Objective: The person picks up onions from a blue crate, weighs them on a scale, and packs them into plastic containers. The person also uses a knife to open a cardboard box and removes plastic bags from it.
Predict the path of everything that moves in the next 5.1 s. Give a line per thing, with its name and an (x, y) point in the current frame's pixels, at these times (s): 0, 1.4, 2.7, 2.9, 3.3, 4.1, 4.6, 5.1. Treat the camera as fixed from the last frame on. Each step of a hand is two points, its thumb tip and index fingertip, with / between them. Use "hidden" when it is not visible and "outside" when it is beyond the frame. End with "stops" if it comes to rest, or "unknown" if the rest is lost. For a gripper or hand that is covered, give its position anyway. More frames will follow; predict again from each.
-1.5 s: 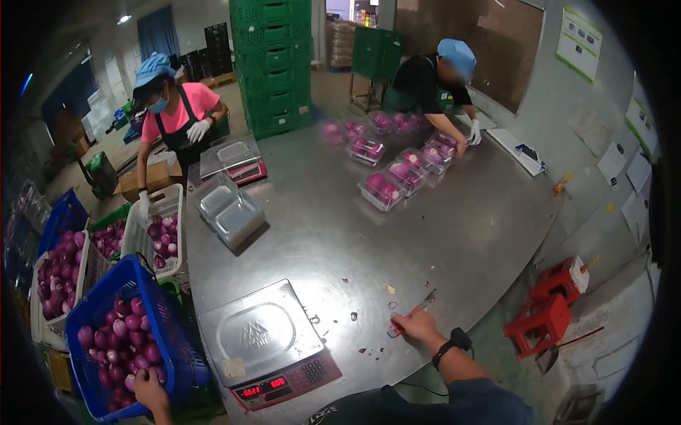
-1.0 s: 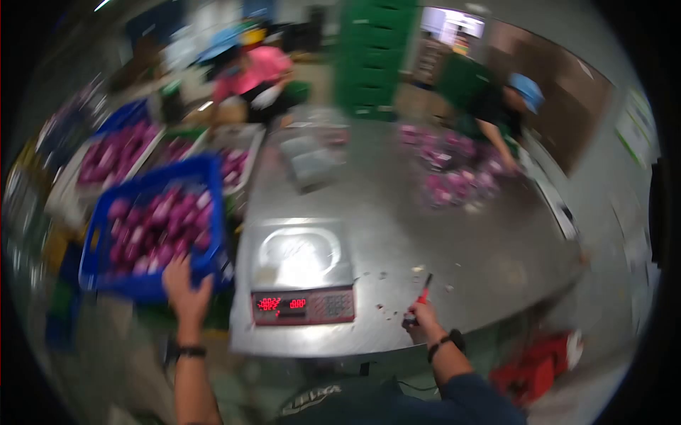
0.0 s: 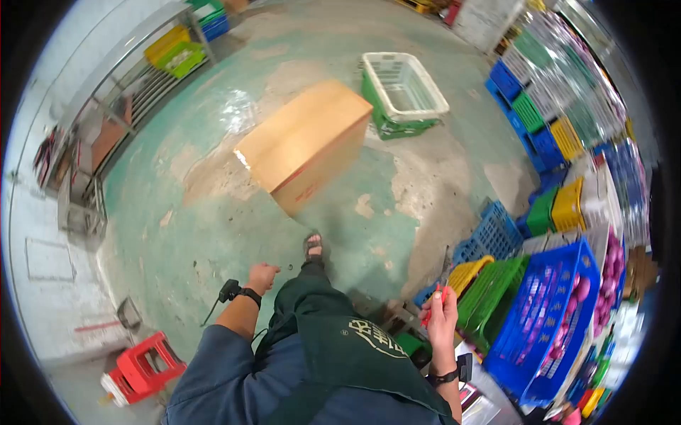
red-handled knife: (438, 287) hidden (314, 99) (334, 87) (348, 79) (310, 102) (310, 105) (359, 76)
left hand: (278, 268)/(274, 270) (302, 223)/(304, 231) (292, 130)/(285, 124) (296, 127)/(287, 121) (293, 126)/(290, 125) (290, 125)/(287, 123) (290, 125)/(286, 123) (314, 124)/(310, 123)
right hand: (436, 294)/(435, 289) (252, 151)/(259, 150) (316, 95)/(322, 96) (337, 83)/(343, 84) (352, 75)/(357, 76) (314, 97)/(319, 100) (312, 101)/(318, 103) (359, 74)/(365, 75)

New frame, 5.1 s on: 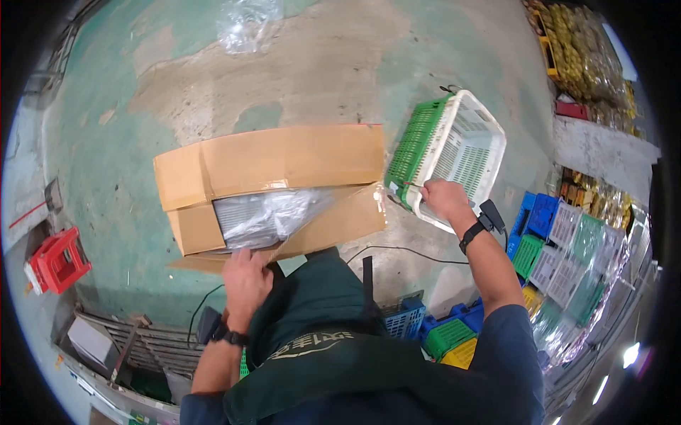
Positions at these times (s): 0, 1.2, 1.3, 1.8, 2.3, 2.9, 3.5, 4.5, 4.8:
red-handled knife: (417, 188) (400, 178) (403, 182) (352, 204) (184, 218) (302, 199) (303, 154) (350, 109) (389, 162)
large cardboard box: (275, 197) (289, 204) (286, 207) (242, 215) (225, 216) (223, 221) (255, 209) (268, 212) (281, 247)
large clear plastic bag: (271, 217) (271, 217) (271, 217) (271, 217) (271, 217) (271, 217) (271, 217) (260, 190) (257, 197)
tall stack of clear plastic containers: (266, 220) (266, 220) (266, 220) (266, 220) (266, 220) (266, 220) (266, 220) (266, 220) (256, 194)
left hand: (267, 271)/(262, 268) (316, 305)/(306, 281) (314, 305)/(305, 281) (237, 305)/(224, 287) (220, 317)/(208, 292) (204, 259)/(187, 245) (198, 251)/(189, 227) (255, 218)/(251, 220) (231, 230)/(218, 219)
right hand: (420, 190)/(427, 192) (405, 187)/(408, 179) (407, 192)/(412, 184) (334, 221)/(344, 214) (178, 233)/(183, 226) (283, 217)/(293, 208) (316, 153)/(311, 147) (350, 128)/(363, 117) (381, 181)/(394, 178)

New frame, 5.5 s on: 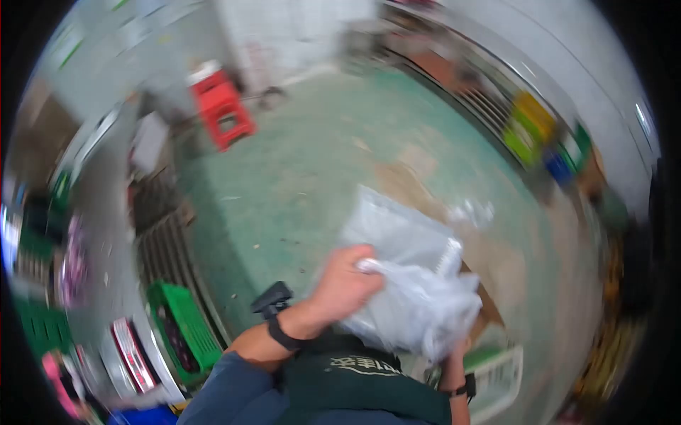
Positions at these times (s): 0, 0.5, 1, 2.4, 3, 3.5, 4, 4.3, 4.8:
red-handled knife: (400, 316) (295, 282) (210, 226) hidden (123, 317) stops
large clear plastic bag: (404, 276) (136, 290) (79, 279) (60, 268) (73, 249) (68, 254) (34, 244) (24, 240) (20, 235)
tall stack of clear plastic containers: (396, 260) (157, 282) (116, 289) (98, 277) (107, 266) (107, 266) (79, 254) (84, 257) (84, 257)
left hand: (376, 278)/(374, 275) (139, 278)/(137, 276) (68, 276)/(63, 280) (39, 263)/(40, 266) (44, 242)/(44, 249) (58, 275)/(62, 284) (23, 271)/(24, 270) unknown
right hand: (454, 313)/(446, 316) (282, 278)/(284, 280) (209, 233)/(207, 231) (88, 266)/(84, 249) (77, 227)/(85, 227) (72, 235)/(76, 230) (30, 206)/(30, 211) (16, 213)/(15, 218) (32, 219)/(25, 219)

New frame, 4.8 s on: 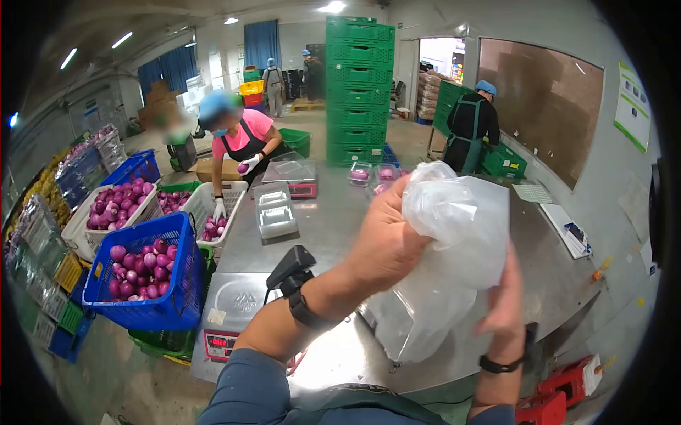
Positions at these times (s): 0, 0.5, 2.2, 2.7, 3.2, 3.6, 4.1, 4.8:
large clear plastic bag: (442, 260) (328, 321) hidden hidden hidden hidden hidden hidden
tall stack of clear plastic containers: (410, 313) (410, 313) (410, 313) (410, 313) (401, 299) (363, 256) (311, 217) (287, 220)
left hand: (449, 216)/(452, 187) (231, 225)/(247, 194) unknown
right hand: (477, 329)/(491, 231) (373, 397)/(358, 388) unknown

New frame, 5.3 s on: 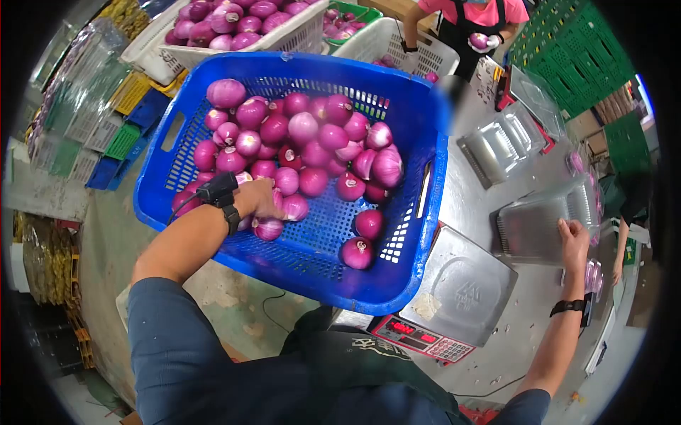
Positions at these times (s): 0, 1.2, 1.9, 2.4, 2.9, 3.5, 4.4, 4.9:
purple and white onion: (270, 202) (493, 294) (491, 319) (488, 325) (473, 322) (470, 322) (472, 319) (468, 329)
round red onion: hidden hidden (300, 210) (345, 187) (452, 322) (446, 317) stops
oval red onion: hidden hidden hidden hidden hidden hidden (312, 125) (353, 145)
left hand: (280, 217)/(263, 190) (356, 204)/(357, 188) (303, 221)/(313, 216) (364, 239)/(375, 160) (454, 342)/(474, 321) (386, 342)/(385, 318) (333, 148)/(338, 133) (362, 164)/(358, 141)
right hand: (563, 221)/(567, 233) (480, 307)/(510, 270) (493, 324)/(500, 303) (470, 329)/(508, 314) (464, 337)/(492, 317) (497, 340)/(505, 331) (465, 333)/(492, 318) (464, 340)/(486, 326)

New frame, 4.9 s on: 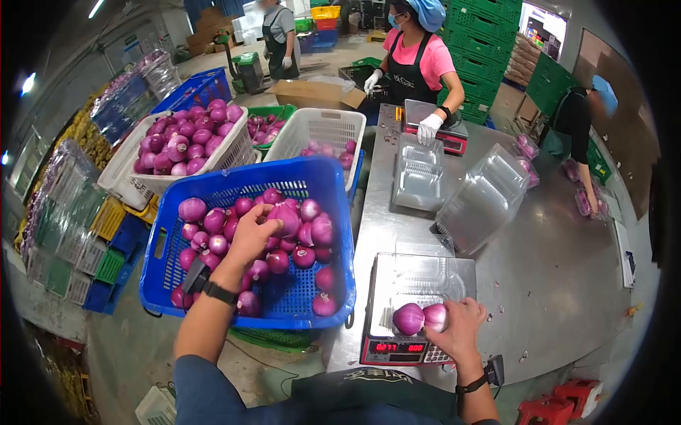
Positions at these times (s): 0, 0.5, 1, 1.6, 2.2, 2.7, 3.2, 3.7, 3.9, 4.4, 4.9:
clear clamshell container: (421, 295) (421, 295) (421, 295) (421, 302) (422, 298) (422, 313) (426, 314) (432, 316) (451, 316) (504, 316) (574, 229)
purple and white onion: (434, 318) (441, 326) (441, 326) (441, 326) (441, 326) (441, 326) (441, 326) (456, 329) (462, 330) (508, 328) (576, 238)
round red onion: (409, 319) (411, 319) (413, 319) (410, 319) (410, 319) (410, 319) (410, 319) (416, 319) (435, 319) (492, 316) (570, 228)
oval red onion: (283, 220) (412, 305) (465, 298) (423, 301) (423, 301) (423, 301) (423, 301) (429, 304) (448, 305) (501, 305) (573, 222)
left hand: (282, 226)/(279, 214) (419, 316)/(426, 298) (427, 326)/(422, 306) (398, 338)/(386, 315) (392, 340)/(390, 333) (390, 333)/(386, 334) (391, 337)/(388, 335) (393, 335)/(388, 318) (406, 332)/(403, 316) (456, 329)/(451, 317) (279, 305)/(272, 299)
right hand: (431, 326)/(446, 307) (434, 344)/(453, 307) (470, 314)/(484, 290) (469, 294)/(472, 285) (460, 281)/(464, 258) (453, 339)/(455, 322) (451, 339)/(455, 326) (454, 341)/(456, 326) (470, 337)/(472, 323) (512, 320)/(500, 318) (550, 231)/(550, 229)

